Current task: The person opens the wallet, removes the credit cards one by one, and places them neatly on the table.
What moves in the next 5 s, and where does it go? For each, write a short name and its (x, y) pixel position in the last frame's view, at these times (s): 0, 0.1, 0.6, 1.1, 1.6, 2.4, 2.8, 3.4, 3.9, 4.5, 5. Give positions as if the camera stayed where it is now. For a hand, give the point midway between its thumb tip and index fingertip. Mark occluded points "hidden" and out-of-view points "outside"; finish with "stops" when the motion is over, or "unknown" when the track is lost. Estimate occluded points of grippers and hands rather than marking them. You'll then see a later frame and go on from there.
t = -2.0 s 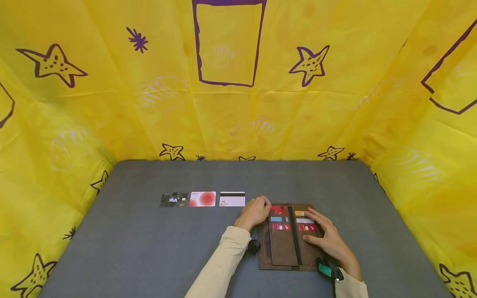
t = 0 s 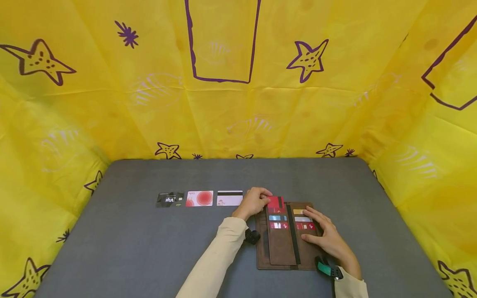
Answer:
red card with black magnetic stripe: (276, 203) (275, 201) (276, 193) (274, 197) (270, 197) (262, 199) (256, 202) (248, 216) (234, 217) (208, 218) (187, 221)
left hand: (269, 199) (268, 196) (269, 182) (266, 188) (262, 191) (250, 196) (243, 200) (233, 215) (218, 218) (191, 221) (169, 224)

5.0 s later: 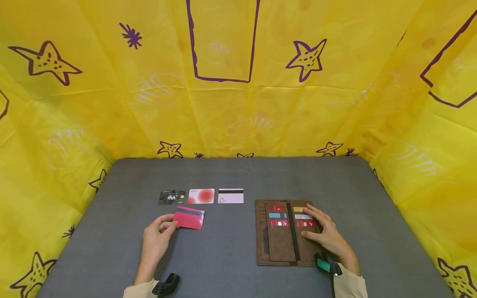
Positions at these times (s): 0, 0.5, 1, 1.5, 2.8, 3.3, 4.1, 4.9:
red card with black magnetic stripe: (189, 218) (176, 217) (168, 217) stops
left hand: (171, 221) (157, 221) (149, 221) (150, 222) (151, 221) (154, 220) (189, 219) (233, 219)

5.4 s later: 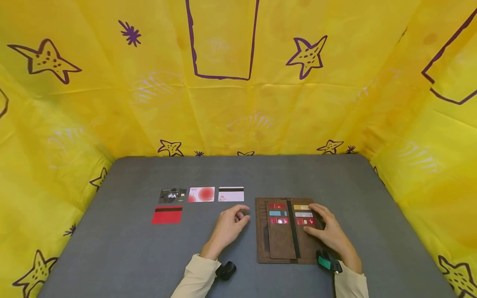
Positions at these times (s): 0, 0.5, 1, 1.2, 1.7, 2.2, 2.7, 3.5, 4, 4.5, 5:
left hand: (247, 216) (261, 210) (269, 206) stops

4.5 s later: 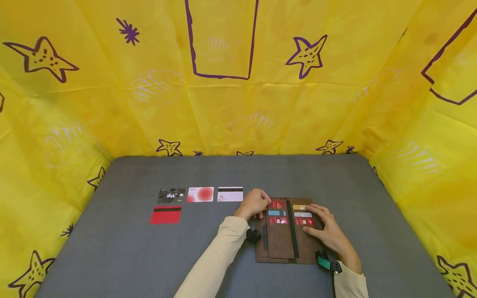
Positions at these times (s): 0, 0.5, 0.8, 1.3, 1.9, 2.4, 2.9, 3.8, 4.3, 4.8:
red VIP card: (277, 204) (277, 205) (277, 205) (276, 204) (275, 202) (273, 194) (270, 196) (256, 198) (238, 201) (226, 203)
left hand: (267, 205) (269, 208) (269, 203) (270, 202) (270, 199) (266, 187) (258, 193) (243, 197) (226, 201) (212, 203)

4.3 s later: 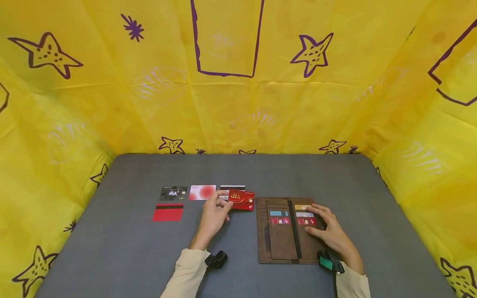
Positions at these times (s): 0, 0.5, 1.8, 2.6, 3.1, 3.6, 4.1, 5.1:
red VIP card: (241, 200) (228, 201) (204, 208) (199, 211) stops
left hand: (229, 199) (214, 201) (189, 210) (183, 212) (183, 212) (184, 213) (184, 212) (210, 209)

